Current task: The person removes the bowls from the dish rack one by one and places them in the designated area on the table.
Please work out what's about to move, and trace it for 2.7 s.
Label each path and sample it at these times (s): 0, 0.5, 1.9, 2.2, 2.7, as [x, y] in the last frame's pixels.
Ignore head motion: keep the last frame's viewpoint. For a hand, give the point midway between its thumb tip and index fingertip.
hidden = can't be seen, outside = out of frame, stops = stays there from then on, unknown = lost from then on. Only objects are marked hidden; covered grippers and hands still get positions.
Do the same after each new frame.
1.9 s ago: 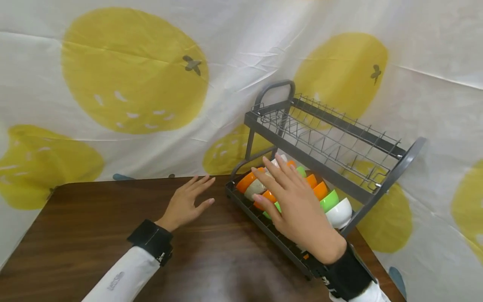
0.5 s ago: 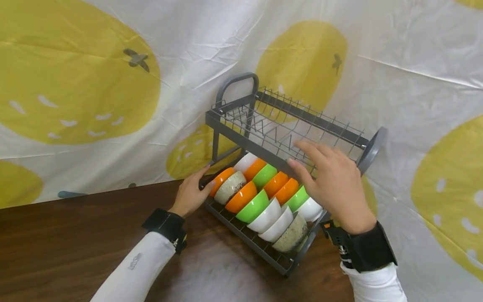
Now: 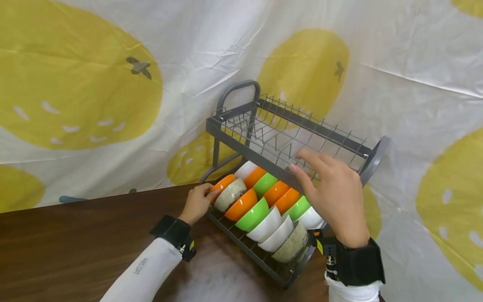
orange plastic bowl: [222, 185] [221, 184] [207, 173] [186, 165] [174, 178]
left hand: [217, 188] [215, 188] [196, 179] [176, 177] [173, 187]

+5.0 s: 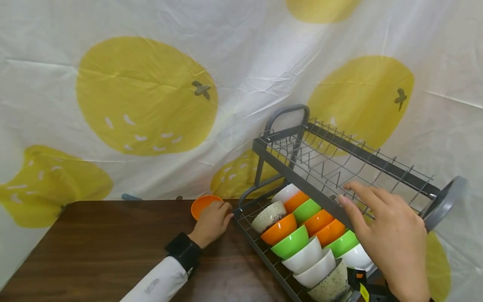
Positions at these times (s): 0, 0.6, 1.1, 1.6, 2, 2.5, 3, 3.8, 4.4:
speckled ceramic bowl with blue pattern: [269, 216] [269, 216] [272, 216] [271, 215] [271, 216] [267, 210] [261, 207] [231, 197] [201, 191]
left hand: [230, 208] [259, 208] [261, 212] [261, 211] [260, 209] [254, 202] [248, 199] [218, 191] [189, 186]

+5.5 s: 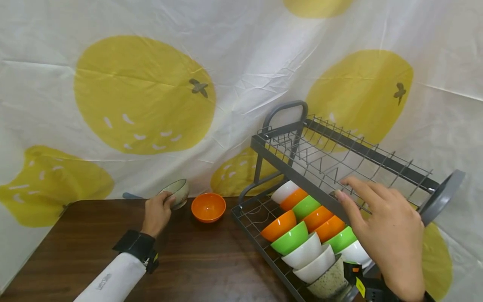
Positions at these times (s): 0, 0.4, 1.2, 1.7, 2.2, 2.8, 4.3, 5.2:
speckled ceramic bowl with blue pattern: [175, 194] [170, 199] [171, 204] stops
orange plastic bowl: [279, 226] [279, 226] [279, 226] [279, 226] [279, 226] [279, 226] [282, 224] [273, 217]
left hand: [176, 192] [177, 199] [178, 211] [178, 213] [177, 209] [221, 207] [268, 221] [255, 215]

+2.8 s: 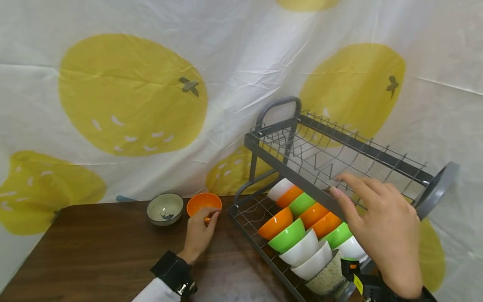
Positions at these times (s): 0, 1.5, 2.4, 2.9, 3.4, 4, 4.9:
orange plastic bowl: [276, 224] [278, 222] [269, 215] [246, 205] [221, 196] [206, 198] hidden
left hand: [217, 207] [265, 219] [251, 214] [231, 211] [213, 205] [206, 206] unknown

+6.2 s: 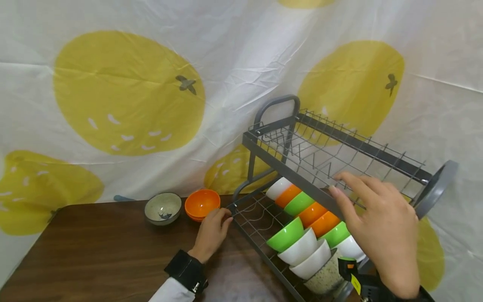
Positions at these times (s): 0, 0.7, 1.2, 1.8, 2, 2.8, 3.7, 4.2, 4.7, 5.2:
green plastic bowl: [286, 235] [286, 235] [286, 235] [288, 234] [288, 234] [287, 229] [255, 208] [230, 210] [220, 229] [220, 245]
left hand: [229, 212] [256, 221] [271, 225] [276, 230] [276, 230] [271, 223] [244, 213] [225, 223] [216, 242] [215, 258]

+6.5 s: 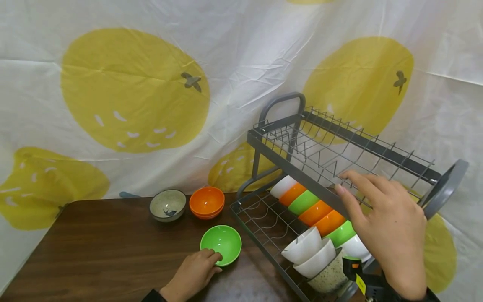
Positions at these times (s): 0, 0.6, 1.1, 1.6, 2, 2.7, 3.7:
white bowl: [303, 246] [303, 246] [303, 246] [305, 246] [305, 244] [303, 245] [281, 221]
left hand: [220, 258] [243, 255] [280, 249] [293, 241] [295, 242] [289, 239] [271, 230]

